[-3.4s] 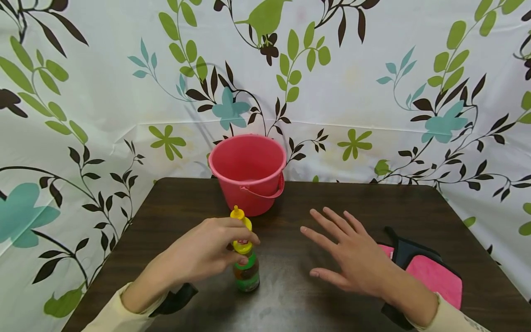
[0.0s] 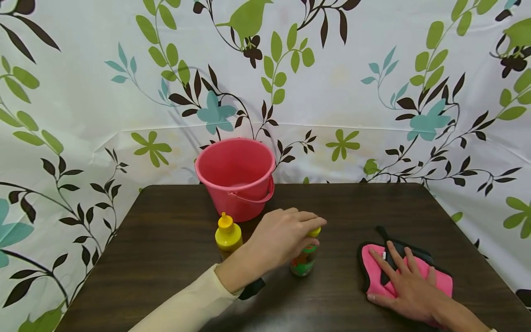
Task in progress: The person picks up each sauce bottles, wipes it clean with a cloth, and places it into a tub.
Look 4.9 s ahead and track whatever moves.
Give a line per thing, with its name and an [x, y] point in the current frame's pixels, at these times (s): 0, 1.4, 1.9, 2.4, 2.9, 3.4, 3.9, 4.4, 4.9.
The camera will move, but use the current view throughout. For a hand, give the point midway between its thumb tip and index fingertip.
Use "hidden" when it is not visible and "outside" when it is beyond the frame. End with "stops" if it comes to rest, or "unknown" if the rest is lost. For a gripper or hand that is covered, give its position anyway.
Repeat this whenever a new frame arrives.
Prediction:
green-labeled sauce bottle with yellow cap: [305, 253] [310, 255] [315, 252] stops
pink cloth with black pad: [405, 275] [407, 260] [405, 252] [401, 241] [369, 263] [363, 256] [366, 253] [359, 270] [347, 279]
left hand: [313, 234] [317, 235] [323, 232] [323, 232] [321, 224] stops
right hand: [360, 271] [396, 241] unknown

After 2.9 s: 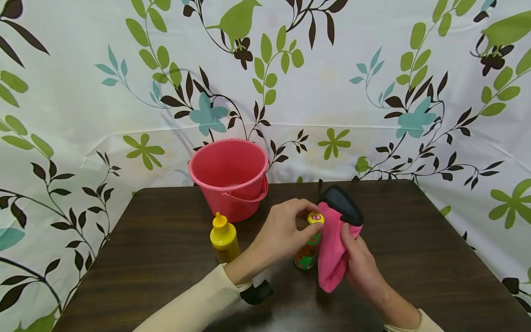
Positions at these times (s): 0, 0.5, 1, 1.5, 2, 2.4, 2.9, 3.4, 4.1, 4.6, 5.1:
pink cloth with black pad: [337, 237] [329, 237] [329, 235] [324, 243] [326, 260] [326, 262] [326, 257] [330, 241] [341, 216] [342, 221] [342, 226]
right hand: [327, 223] [315, 223] [315, 224] [310, 231] [308, 242] [309, 243] [310, 238] [316, 224] [336, 204] [335, 209] [334, 213]

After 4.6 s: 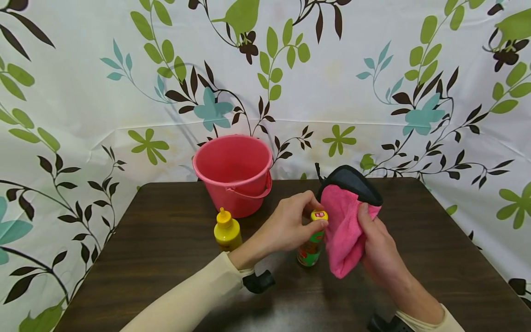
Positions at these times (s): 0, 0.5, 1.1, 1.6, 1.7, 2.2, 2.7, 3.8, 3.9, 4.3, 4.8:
pink cloth with black pad: [347, 219] [346, 224] [342, 228] [337, 226] [335, 227] [331, 228] [329, 238] [328, 264] [328, 264] [328, 259] [332, 234]
right hand: [340, 207] [339, 211] [331, 213] [324, 213] [321, 211] [319, 213] [316, 222] [316, 258] [314, 256] [315, 242] [317, 218]

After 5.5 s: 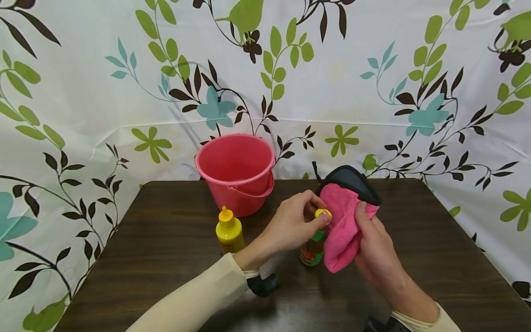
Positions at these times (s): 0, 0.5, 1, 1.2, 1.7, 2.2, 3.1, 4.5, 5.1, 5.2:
pink cloth with black pad: [346, 217] [345, 224] [342, 230] [337, 235] [330, 244] [330, 256] [333, 255] [352, 218] [347, 233] [346, 233]
right hand: [339, 202] [336, 207] [333, 213] [326, 218] [319, 231] [317, 241] [319, 240] [345, 205] [336, 219] [335, 220]

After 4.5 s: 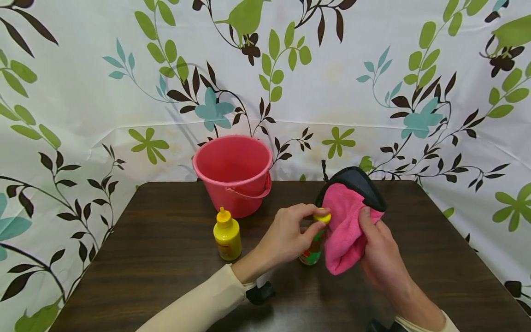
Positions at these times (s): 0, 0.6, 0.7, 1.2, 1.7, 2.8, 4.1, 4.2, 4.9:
pink cloth with black pad: [349, 219] [345, 233] [344, 233] [338, 234] [332, 233] [331, 255] [330, 247] [332, 241] [347, 220]
right hand: [343, 206] [334, 220] [333, 220] [326, 222] [319, 217] [314, 244] [317, 236] [318, 229] [341, 205]

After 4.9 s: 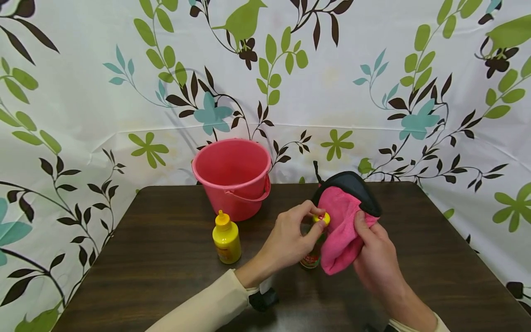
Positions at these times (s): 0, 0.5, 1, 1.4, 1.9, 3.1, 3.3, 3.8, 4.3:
pink cloth with black pad: [345, 221] [347, 226] [344, 233] [336, 234] [330, 236] [329, 267] [329, 267] [331, 258] [335, 238]
right hand: [339, 206] [338, 212] [332, 218] [322, 218] [316, 224] [310, 256] [310, 256] [314, 248] [321, 230]

